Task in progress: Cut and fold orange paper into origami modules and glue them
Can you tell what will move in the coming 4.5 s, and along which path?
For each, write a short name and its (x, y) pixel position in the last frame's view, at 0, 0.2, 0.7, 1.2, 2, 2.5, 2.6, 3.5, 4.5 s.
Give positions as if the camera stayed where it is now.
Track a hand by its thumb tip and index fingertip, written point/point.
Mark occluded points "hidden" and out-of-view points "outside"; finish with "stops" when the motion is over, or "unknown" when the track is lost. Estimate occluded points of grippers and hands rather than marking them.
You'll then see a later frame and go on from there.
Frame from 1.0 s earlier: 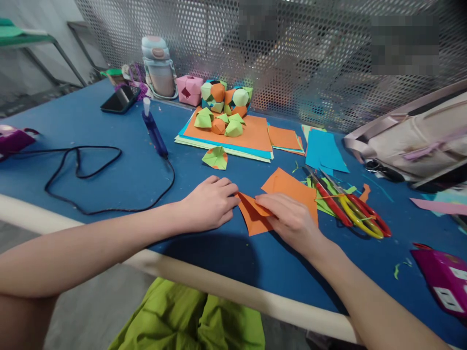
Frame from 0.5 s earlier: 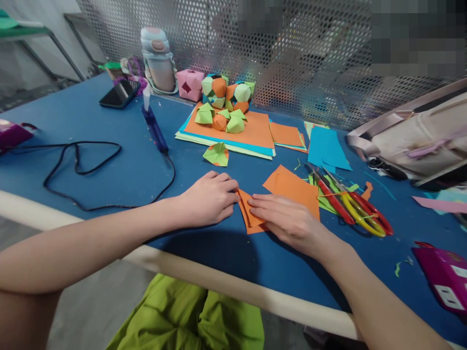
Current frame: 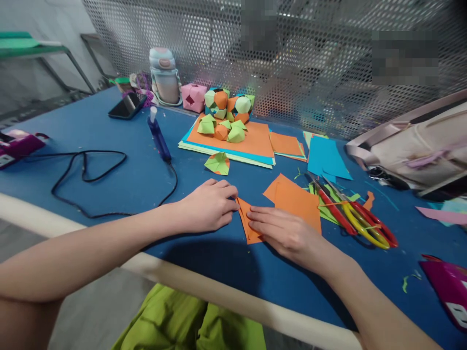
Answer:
left hand: (233, 213)/(235, 211) (234, 213)/(235, 212) (232, 214)/(234, 212) (233, 217)/(232, 212) (233, 218)/(229, 214) (232, 219)/(228, 214) (233, 218)/(229, 213) (233, 216)/(233, 213) (247, 214)/(236, 209)
right hand: (261, 231)/(249, 227) (260, 232)/(248, 227) (260, 231)/(246, 229) (259, 233)/(247, 229) (259, 233)/(246, 231) (259, 234)/(246, 230) (259, 234)/(245, 230) (258, 239)/(245, 232) (265, 244)/(250, 241)

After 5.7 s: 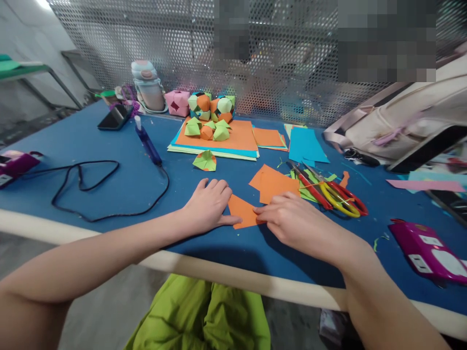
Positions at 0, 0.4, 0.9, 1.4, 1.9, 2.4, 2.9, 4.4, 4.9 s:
folded orange paper: (243, 212) (247, 212) (240, 210) (239, 212) (243, 169) (244, 180) (232, 192) (226, 187) (224, 188)
yellow and red handled scissors: (332, 193) (332, 193) (332, 193) (332, 193) (332, 193) (332, 193) (332, 193) hidden (292, 207)
left hand: (242, 220)/(226, 201) (240, 220)/(226, 200) (234, 222)/(221, 195) (230, 201)/(230, 199) (232, 183)/(224, 184) (240, 198)/(234, 197) (229, 183)/(228, 187) (217, 169)/(220, 169) (221, 174)/(220, 174)
right hand: (268, 217)/(265, 229) (290, 203)/(291, 222) (249, 210)/(248, 209) (249, 209)/(243, 204) (249, 181)/(252, 177) (251, 182)/(254, 187) (239, 192)/(243, 199) unknown

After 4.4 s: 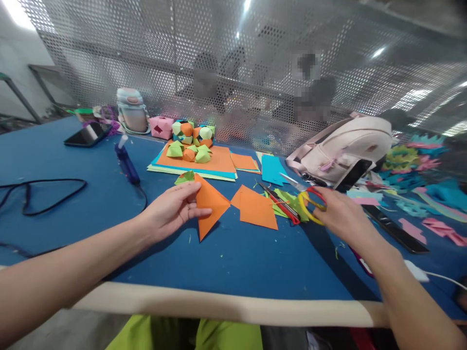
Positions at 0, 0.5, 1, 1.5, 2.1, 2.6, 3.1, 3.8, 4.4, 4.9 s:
folded orange paper: (209, 205) (208, 206) (209, 210) (210, 213) (210, 213) (212, 217) (214, 218) (212, 218) (216, 222) (217, 225)
yellow and red handled scissors: hidden (270, 222) (269, 240) (270, 244) (269, 242) (260, 238) (257, 237) (258, 237) (254, 236) (252, 235)
left hand: (201, 187)/(204, 187) (205, 192)/(204, 193) (208, 194)/(205, 197) (206, 198)/(209, 199) (209, 197)/(206, 200) (211, 201)/(214, 202) (213, 202)/(216, 203) (215, 201)/(215, 205) (212, 205)/(218, 205) (214, 207)/(218, 210)

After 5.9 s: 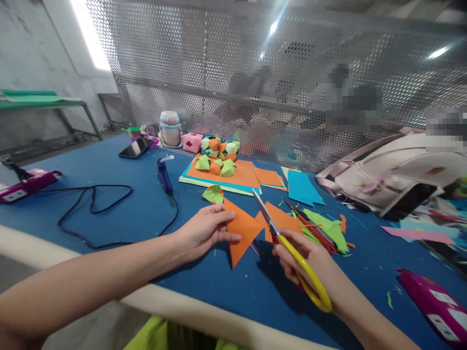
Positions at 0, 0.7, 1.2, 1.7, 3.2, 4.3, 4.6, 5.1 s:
folded orange paper: (242, 229) (246, 236) (253, 245) (244, 232) (238, 225) (240, 227) stops
yellow and red handled scissors: (287, 246) (276, 231) (284, 235) (298, 240) (317, 280) (315, 279) (315, 277) (309, 275)
left hand: (237, 216)/(236, 214) (248, 227)/(248, 225) (244, 219)/(242, 228) (247, 219)/(243, 221) (239, 212)/(237, 213) (242, 215)/(240, 216) stops
right hand: (270, 244)/(270, 236) (251, 238)/(259, 220) (262, 240)/(265, 223) (275, 248)/(276, 224) (313, 285)/(310, 257) (308, 282)/(304, 254) (308, 282)/(302, 256) (302, 279)/(299, 254)

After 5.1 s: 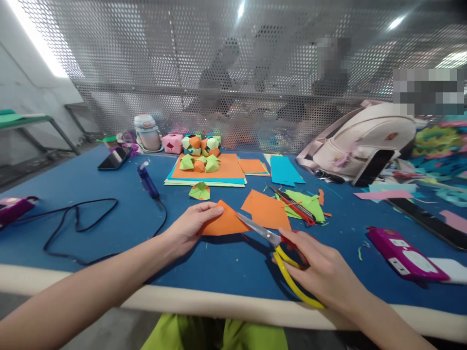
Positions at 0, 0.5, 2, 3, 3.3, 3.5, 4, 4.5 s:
folded orange paper: (225, 222) (225, 222) (212, 190) (215, 190) (219, 192) (223, 194) (217, 196) (220, 210)
yellow and red handled scissors: (282, 248) (279, 247) (316, 214) stops
orange paper square: (270, 211) (270, 211) (266, 212) (289, 228) (288, 225) (280, 226) (249, 208) (249, 208)
left hand: (226, 210)/(225, 211) (226, 209)/(225, 211) (204, 186)/(208, 183) (205, 185)/(205, 184) (210, 186)/(212, 183) (215, 188)/(217, 186) (207, 192)/(216, 192) (215, 215)/(216, 201)
right hand: (284, 253)/(279, 232) (282, 253)/(276, 233) (275, 213)/(273, 200) (303, 248)/(294, 238) (279, 243)/(279, 231) (273, 249)/(262, 239) (245, 194)/(238, 188) (235, 198)/(233, 192)

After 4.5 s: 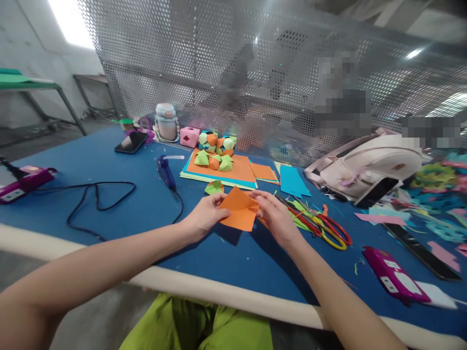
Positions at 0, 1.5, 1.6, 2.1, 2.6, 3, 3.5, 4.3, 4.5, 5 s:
folded orange paper: (239, 209) (238, 220) (237, 219) (238, 220) (237, 221) (228, 220) (231, 222) (231, 226) stops
left hand: (236, 214)/(237, 201) (237, 223)/(243, 211) (236, 219)/(241, 209) (234, 214)/(240, 208) (228, 205)/(237, 206) (224, 202)/(234, 204) (230, 202)/(233, 202) (241, 215)/(235, 207) (243, 214)/(239, 212) (243, 219)/(238, 220)
right hand: (256, 200)/(251, 195) (247, 212)/(248, 202) (247, 211)/(248, 208) (245, 212)/(243, 206) (242, 216)/(242, 212) (234, 232)/(230, 215) (250, 211)/(240, 214) (238, 218)/(242, 231) (239, 218)/(244, 233) (236, 221)/(242, 235)

